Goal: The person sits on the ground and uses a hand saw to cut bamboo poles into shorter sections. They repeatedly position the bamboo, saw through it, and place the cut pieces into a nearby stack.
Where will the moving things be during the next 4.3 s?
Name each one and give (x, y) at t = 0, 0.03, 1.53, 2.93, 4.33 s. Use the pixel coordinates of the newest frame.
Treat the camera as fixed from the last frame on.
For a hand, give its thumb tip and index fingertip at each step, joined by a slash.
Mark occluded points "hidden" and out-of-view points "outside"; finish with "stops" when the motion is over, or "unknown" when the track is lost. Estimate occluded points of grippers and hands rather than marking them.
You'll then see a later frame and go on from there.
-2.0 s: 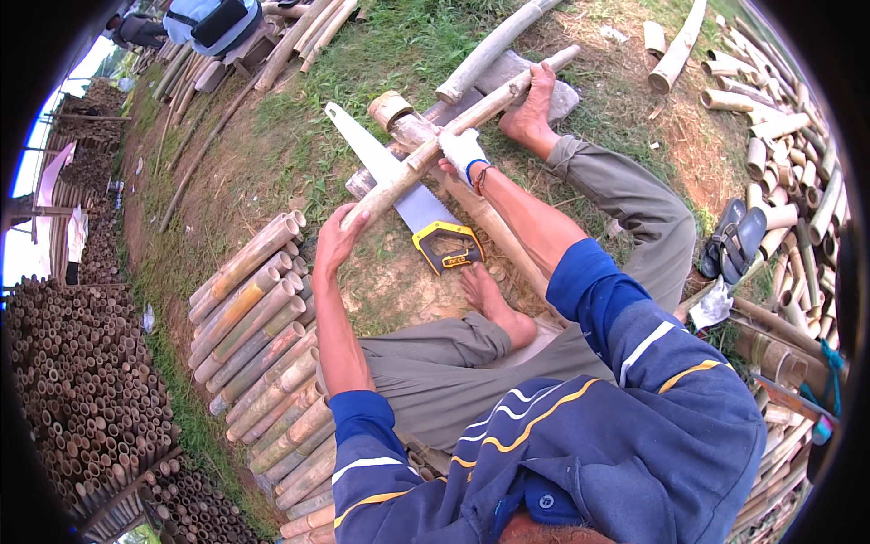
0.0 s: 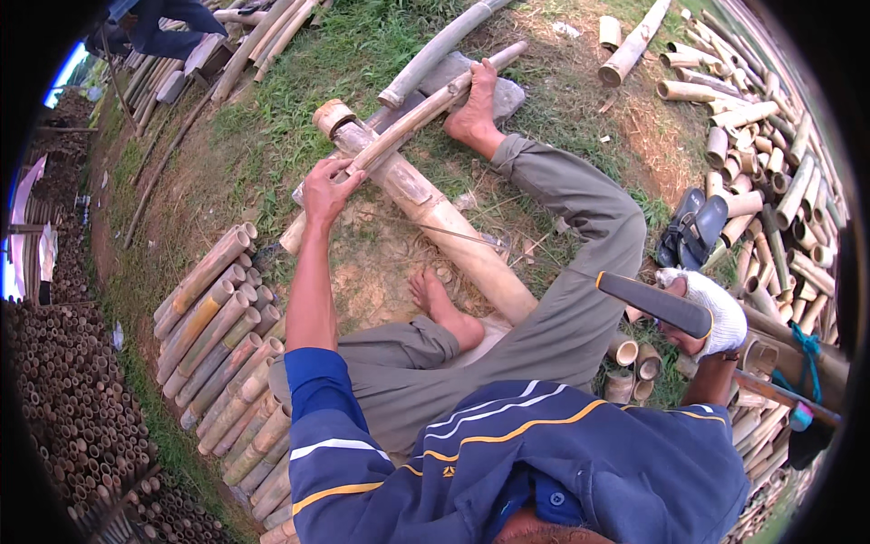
hand saw with yellow and black handle: (578, 275) (591, 270) (354, 157) (353, 130) (358, 165)
thin split bamboo strip: (428, 106) (431, 105) (429, 100) (422, 83) (422, 83)
left hand: (362, 174)/(348, 161) (359, 174)/(345, 161) (338, 207)/(326, 190) (341, 203)/(332, 187) (346, 198)/(329, 188)
right hand: (654, 343)/(645, 310) (663, 335)/(653, 303) (389, 219)/(388, 189) (397, 167)/(396, 138) (410, 226)/(408, 191)

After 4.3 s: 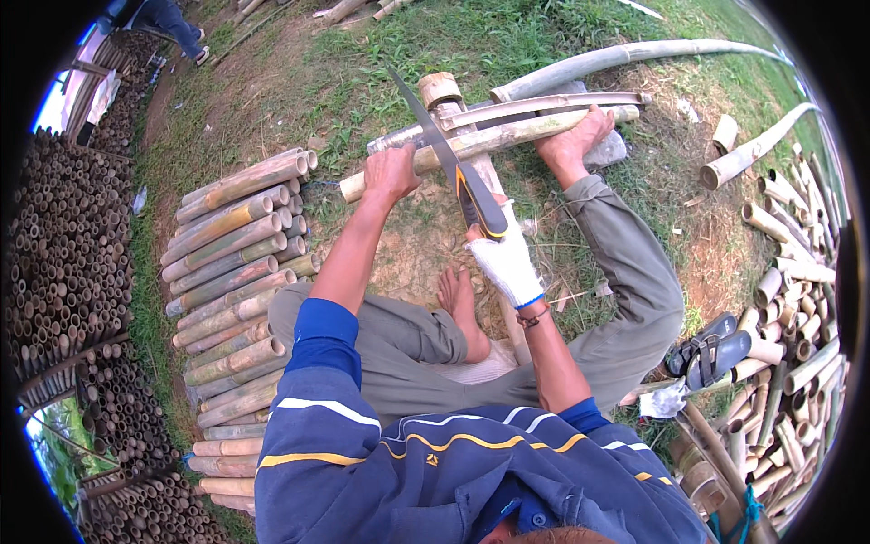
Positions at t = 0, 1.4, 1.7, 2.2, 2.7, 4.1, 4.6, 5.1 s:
hand saw with yellow and black handle: (451, 163) (465, 212) (457, 190) (499, 273) (494, 281) (471, 216) (504, 295) (474, 233)
right hand: (471, 241)/(484, 206) (475, 293)/(488, 250) (477, 268)/(486, 229) (513, 347)/(524, 304) (510, 361)/(523, 319) (491, 287)/(499, 251) (522, 378)/(534, 340) (493, 302)/(502, 265)

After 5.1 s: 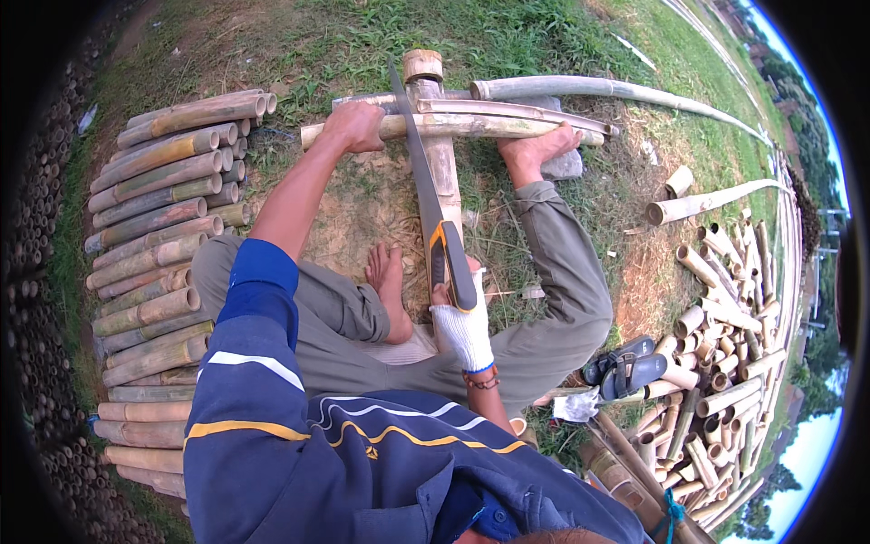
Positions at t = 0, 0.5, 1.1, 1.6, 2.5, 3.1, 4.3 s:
hand saw with yellow and black handle: (432, 211) (421, 120) (424, 114) (429, 207) (423, 132) (431, 128) (448, 147)
long bamboo pole: (455, 125) (461, 130) (469, 127) (452, 127) (466, 127) (469, 126) (514, 132)
right hand: (435, 285)/(452, 249) (427, 194)/(443, 172) (425, 184)/(441, 162) (442, 282)/(457, 258) (421, 213)/(439, 184) (415, 202)/(437, 174) (410, 205)/(430, 174)

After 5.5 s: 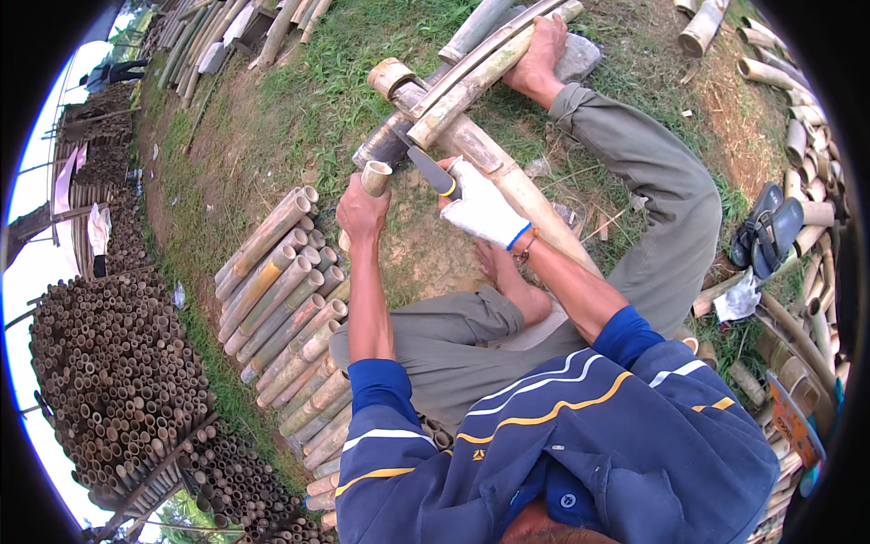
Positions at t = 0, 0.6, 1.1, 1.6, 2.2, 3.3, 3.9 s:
hand saw with yellow and black handle: (424, 163) (418, 183) (416, 194) stops
long bamboo pole: (487, 73) (487, 73) (507, 76) (471, 182) (394, 197) (396, 187) (371, 217)
short bamboo offcut: (364, 201) (401, 250) stops
left hand: (391, 189)/(370, 180) (395, 177)/(371, 163) (459, 156)/(434, 144) (432, 261)/(452, 264) (461, 259)/(464, 251) (472, 258)/(471, 253) (478, 310)/(475, 301)
right hand: (444, 207)/(442, 174) (459, 265)/(453, 248) (501, 272)/(505, 252) (489, 265)/(483, 251) (474, 268)/(477, 268) (486, 251)/(489, 253) (520, 117)/(522, 114)

